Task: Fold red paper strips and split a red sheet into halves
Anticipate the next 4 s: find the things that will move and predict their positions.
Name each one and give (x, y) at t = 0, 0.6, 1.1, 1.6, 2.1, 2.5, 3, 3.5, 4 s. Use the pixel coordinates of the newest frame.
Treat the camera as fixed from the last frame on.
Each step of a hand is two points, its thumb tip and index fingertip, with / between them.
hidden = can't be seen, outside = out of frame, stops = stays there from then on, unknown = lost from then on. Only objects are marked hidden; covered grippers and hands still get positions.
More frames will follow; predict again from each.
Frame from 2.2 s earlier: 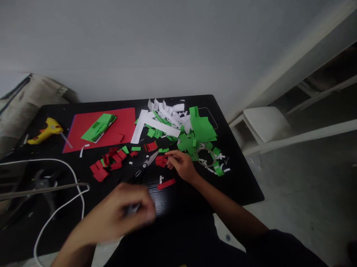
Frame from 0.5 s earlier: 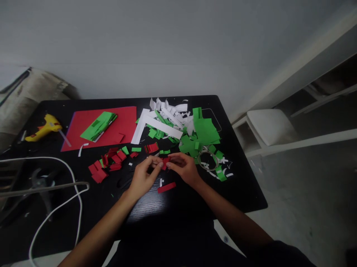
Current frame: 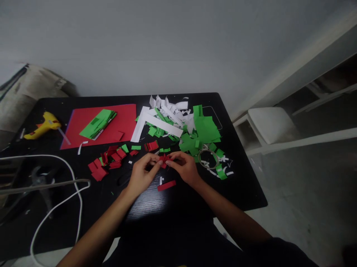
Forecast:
left hand: (162, 162)/(161, 162) (163, 161)/(159, 156) (163, 161)/(162, 153) (166, 169)/(165, 158) (167, 170)/(167, 161) (168, 170)/(166, 161) (162, 161)/(159, 161) (164, 163)/(161, 162) (165, 163)/(164, 163)
right hand: (166, 162)/(171, 161) (168, 161)/(169, 159) (169, 159)/(168, 154) (168, 161)/(166, 157) stops

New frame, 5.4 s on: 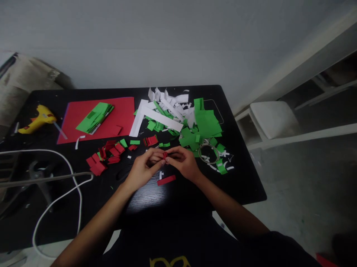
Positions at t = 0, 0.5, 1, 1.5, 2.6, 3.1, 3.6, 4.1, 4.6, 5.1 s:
left hand: (166, 162)/(165, 154) (165, 160)/(164, 154) (165, 159)/(163, 154) (165, 163)/(164, 154) (166, 164)/(164, 153) (166, 162)/(165, 153) (164, 159)/(159, 159) stops

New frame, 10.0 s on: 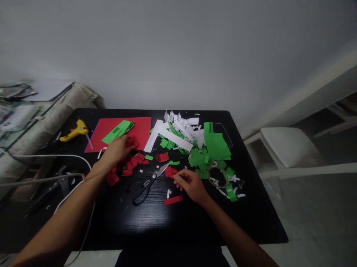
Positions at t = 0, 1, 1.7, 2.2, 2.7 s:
left hand: (136, 145)/(133, 142) (136, 143)/(133, 147) (142, 146)/(136, 135) (138, 141)/(135, 135) (121, 137)/(126, 133)

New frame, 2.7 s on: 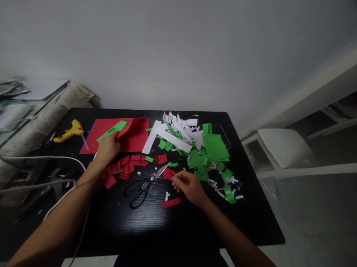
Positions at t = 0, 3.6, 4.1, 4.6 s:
large red paper sheet: (121, 135) (189, 148) (187, 151) (177, 146)
left hand: (119, 138)/(124, 134) (167, 138)/(144, 123) (173, 143)/(148, 122) (165, 134)/(163, 127)

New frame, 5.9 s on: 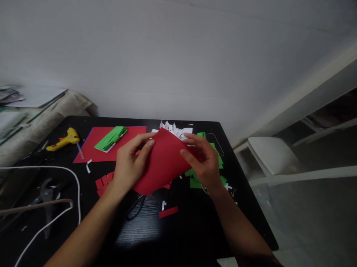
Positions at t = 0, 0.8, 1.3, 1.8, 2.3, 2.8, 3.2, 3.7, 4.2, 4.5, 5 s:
large red paper sheet: (163, 161) (170, 162) (172, 165) (171, 167) (171, 169) (171, 169) (171, 168) stops
left hand: (153, 142)/(156, 135) (160, 150)/(166, 144) (164, 154)/(171, 146) (165, 155)/(171, 148) (166, 154)/(171, 147) (166, 156)/(172, 148) (166, 155)/(170, 148) (165, 155)/(169, 149) (166, 157)/(172, 152) stops
right hand: (182, 151)/(185, 135) (182, 151)/(178, 143) (182, 152)/(178, 146) stops

